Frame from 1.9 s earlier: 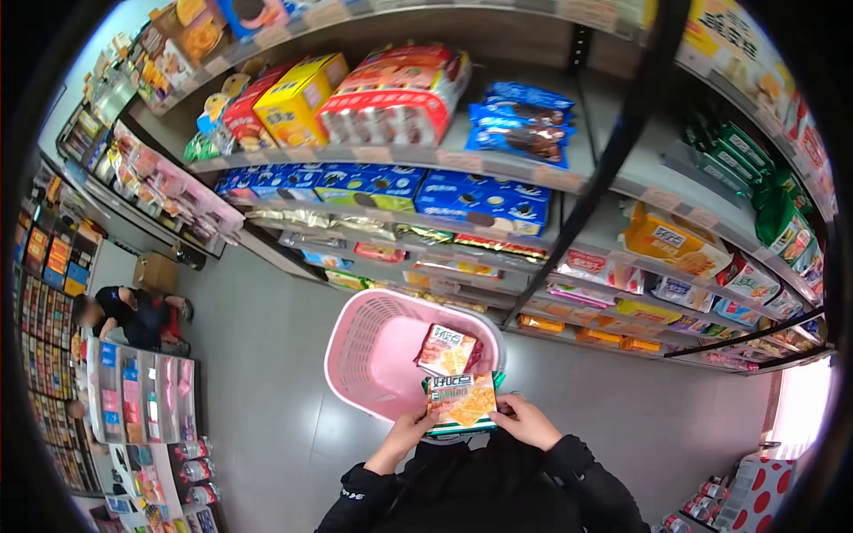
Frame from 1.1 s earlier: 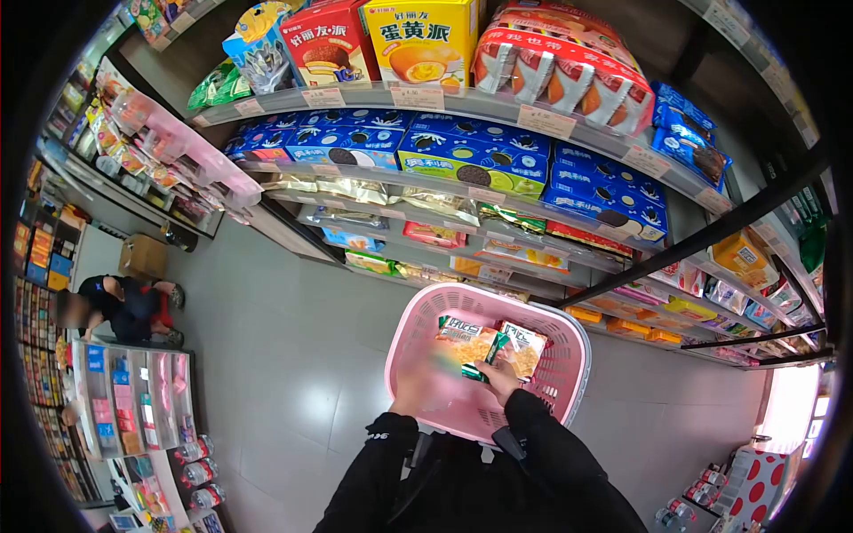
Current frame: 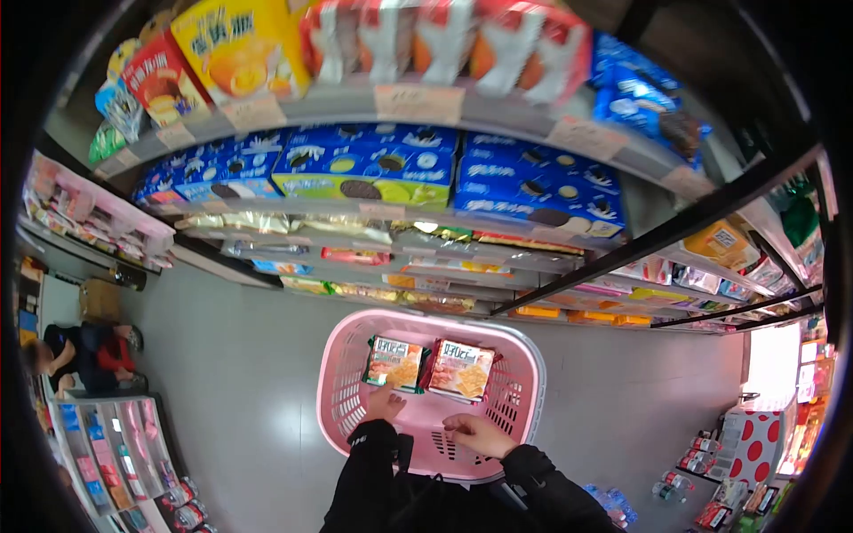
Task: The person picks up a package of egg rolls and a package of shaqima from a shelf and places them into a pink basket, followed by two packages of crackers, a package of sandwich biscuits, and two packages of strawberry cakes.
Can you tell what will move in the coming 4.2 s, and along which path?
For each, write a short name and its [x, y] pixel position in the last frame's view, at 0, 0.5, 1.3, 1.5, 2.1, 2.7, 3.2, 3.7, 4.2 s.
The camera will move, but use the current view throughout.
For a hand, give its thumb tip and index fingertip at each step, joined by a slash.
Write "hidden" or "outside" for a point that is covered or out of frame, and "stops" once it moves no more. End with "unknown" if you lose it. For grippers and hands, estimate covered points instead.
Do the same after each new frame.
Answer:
stack of green-edged biscuit packs: [785, 169] [785, 169] [785, 169] [783, 169] [784, 165] [805, 183] [814, 271] [519, 442] [392, 427]
left hand: [397, 390]/[393, 387] [514, 412]/[516, 396] [803, 169]/[781, 134] [797, 149]/[773, 126] [790, 137]/[776, 125] [812, 167]/[798, 151] [813, 296]/[803, 256] [460, 477]/[457, 445] [358, 430]/[365, 425]
right hand: [452, 437]/[447, 424] [610, 412]/[600, 394] [798, 200]/[802, 197] [796, 189]/[797, 186] [802, 183]/[799, 169] [819, 219]/[819, 202] [810, 336]/[821, 314] [556, 488]/[572, 459] [418, 437]/[424, 423]

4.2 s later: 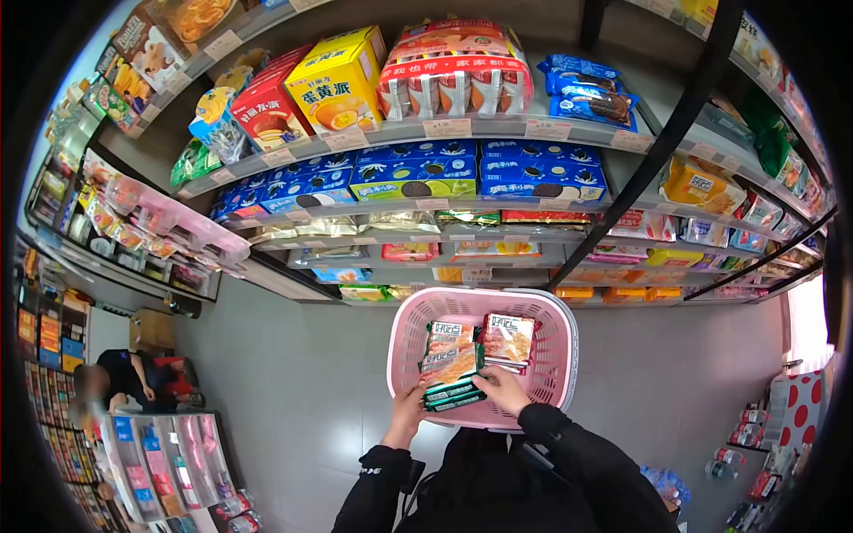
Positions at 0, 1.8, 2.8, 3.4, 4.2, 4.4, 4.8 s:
stack of green-edged biscuit packs: [452, 377] [451, 343] stops
stack of green-edged biscuit packs: [726, 127] [726, 127] [726, 107] [711, 102] [736, 166] [690, 235] [488, 371]
left hand: [424, 383]/[429, 381] [457, 364]/[458, 360] [735, 107]/[718, 87] [712, 106]/[696, 96] [742, 188]/[726, 161] [688, 273]/[671, 242] [463, 392]/[462, 380]
right hand: [474, 381]/[478, 373] [517, 377]/[510, 366] [748, 125]/[749, 122] [743, 119]/[742, 116] [777, 209]/[773, 183] [734, 281]/[737, 244] [520, 390]/[522, 362]

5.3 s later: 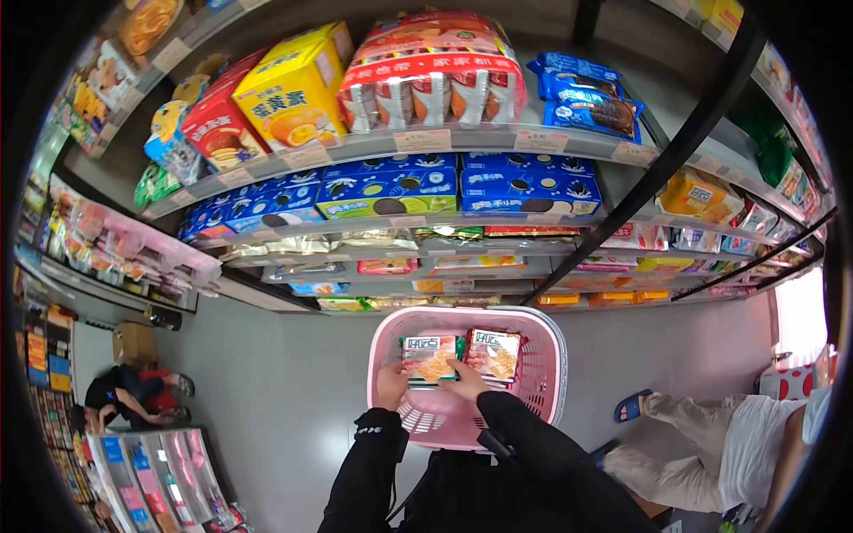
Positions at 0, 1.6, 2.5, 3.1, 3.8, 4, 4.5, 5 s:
left hand: [411, 373]/[410, 367] [622, 387]/[614, 370] [560, 448]/[555, 432] [728, 316]/[723, 304] [784, 178]/[772, 153] [782, 175]/[774, 161] [790, 174]/[784, 157] [799, 183]/[791, 162]
right hand: [439, 385]/[448, 361] [629, 377]/[620, 370] [707, 405]/[698, 391] [787, 268]/[784, 255] [791, 206]/[802, 192] [789, 202]/[798, 191] [796, 203]/[800, 188] [805, 207]/[806, 195]

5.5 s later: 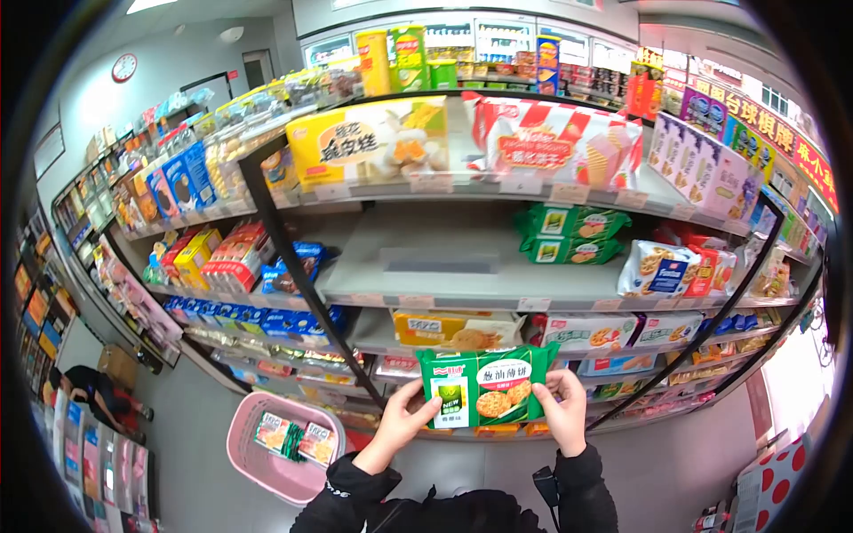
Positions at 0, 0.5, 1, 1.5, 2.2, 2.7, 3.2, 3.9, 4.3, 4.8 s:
green scallion cracker package: [485, 386] [379, 458] [289, 487] [260, 451] [295, 474] [296, 465] [295, 452] [297, 457] stops
left hand: [441, 403]/[436, 378] [340, 461]/[343, 449] [261, 486]/[268, 483] [235, 453]/[238, 442] [275, 460]/[275, 459] [276, 459]/[274, 459] [288, 461]/[295, 461] [280, 454]/[283, 452] [291, 460]/[296, 460] [286, 459]/[289, 455]
right hand: [535, 387]/[543, 384] [419, 459]/[427, 456] [315, 492]/[322, 488] [276, 468]/[288, 458] [304, 477]/[314, 477] [305, 466]/[312, 459] [293, 445]/[298, 432] [295, 461]/[299, 436] [308, 469]/[309, 449] [310, 465]/[309, 446]

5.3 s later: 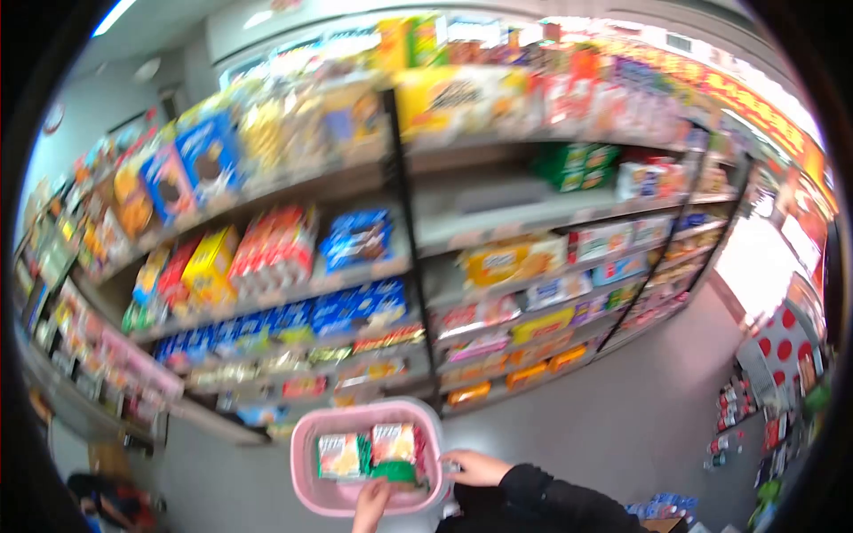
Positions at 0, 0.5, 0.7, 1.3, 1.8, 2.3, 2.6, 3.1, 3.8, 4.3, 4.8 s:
green scallion cracker package: [581, 157] [581, 157] [581, 157] [584, 159] [577, 160] [578, 166] [579, 173] [563, 257] [416, 467] [381, 455] [378, 438]
left hand: [388, 487]/[389, 480] [436, 444]/[435, 433] [474, 398]/[472, 387] [573, 158]/[550, 146] [557, 143]/[544, 142] [556, 147]/[541, 146] [559, 165]/[542, 161] [538, 280]/[512, 265] [389, 489]/[378, 476] [354, 479]/[360, 476] [361, 451]/[358, 453]
right hand: [447, 475]/[439, 460] [504, 418]/[493, 403] [549, 361]/[540, 348] [601, 175]/[612, 168] [598, 171]/[612, 159] [605, 171]/[607, 158] [613, 188]/[614, 175] [630, 246]/[600, 241] [451, 450]/[446, 453] [399, 454]/[402, 449] [401, 442]/[408, 438]

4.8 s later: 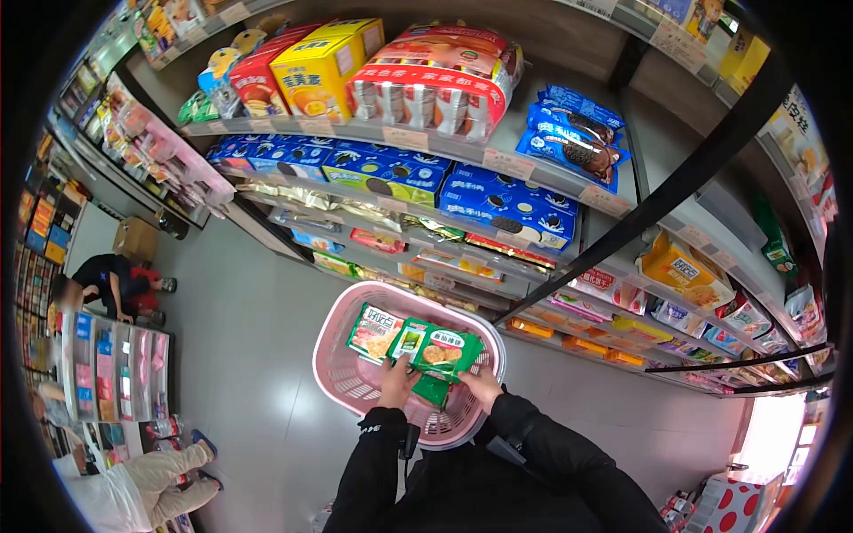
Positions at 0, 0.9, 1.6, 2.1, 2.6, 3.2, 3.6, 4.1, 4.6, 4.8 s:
green scallion cracker package: [774, 240] [774, 240] [774, 240] [774, 240] [785, 254] [784, 256] [778, 284] [572, 415] [445, 459] [427, 431]
left hand: [408, 356]/[402, 352] [423, 409]/[426, 395] unknown
right hand: [457, 373]/[464, 367] [458, 415]/[453, 404] unknown

